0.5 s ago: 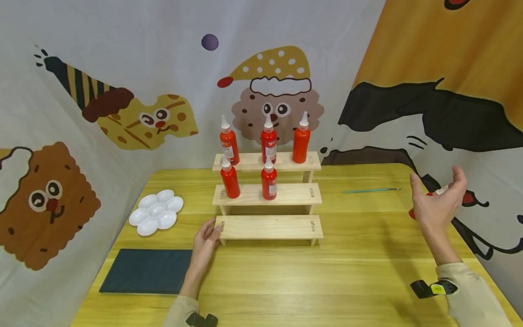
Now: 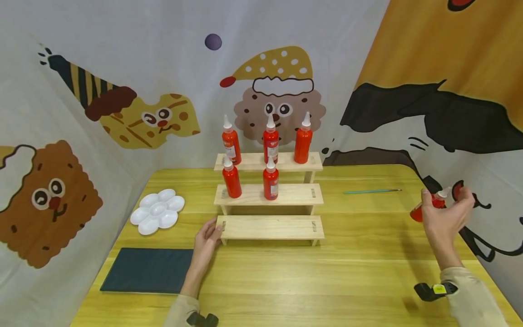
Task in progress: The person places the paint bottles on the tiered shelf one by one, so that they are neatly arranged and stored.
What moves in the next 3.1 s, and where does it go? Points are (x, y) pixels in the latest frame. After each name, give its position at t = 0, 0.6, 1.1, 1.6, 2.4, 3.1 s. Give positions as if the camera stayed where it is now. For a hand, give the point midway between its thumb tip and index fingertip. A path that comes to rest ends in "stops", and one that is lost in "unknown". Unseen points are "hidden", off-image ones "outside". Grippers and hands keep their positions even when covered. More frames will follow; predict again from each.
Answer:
red paint bottle with white nozzle cap: (430, 205) (430, 205) (431, 205) (433, 192) (391, 166) (329, 169)
right hand: (450, 188) (436, 200) (433, 206) (432, 189) (390, 166) (326, 172)

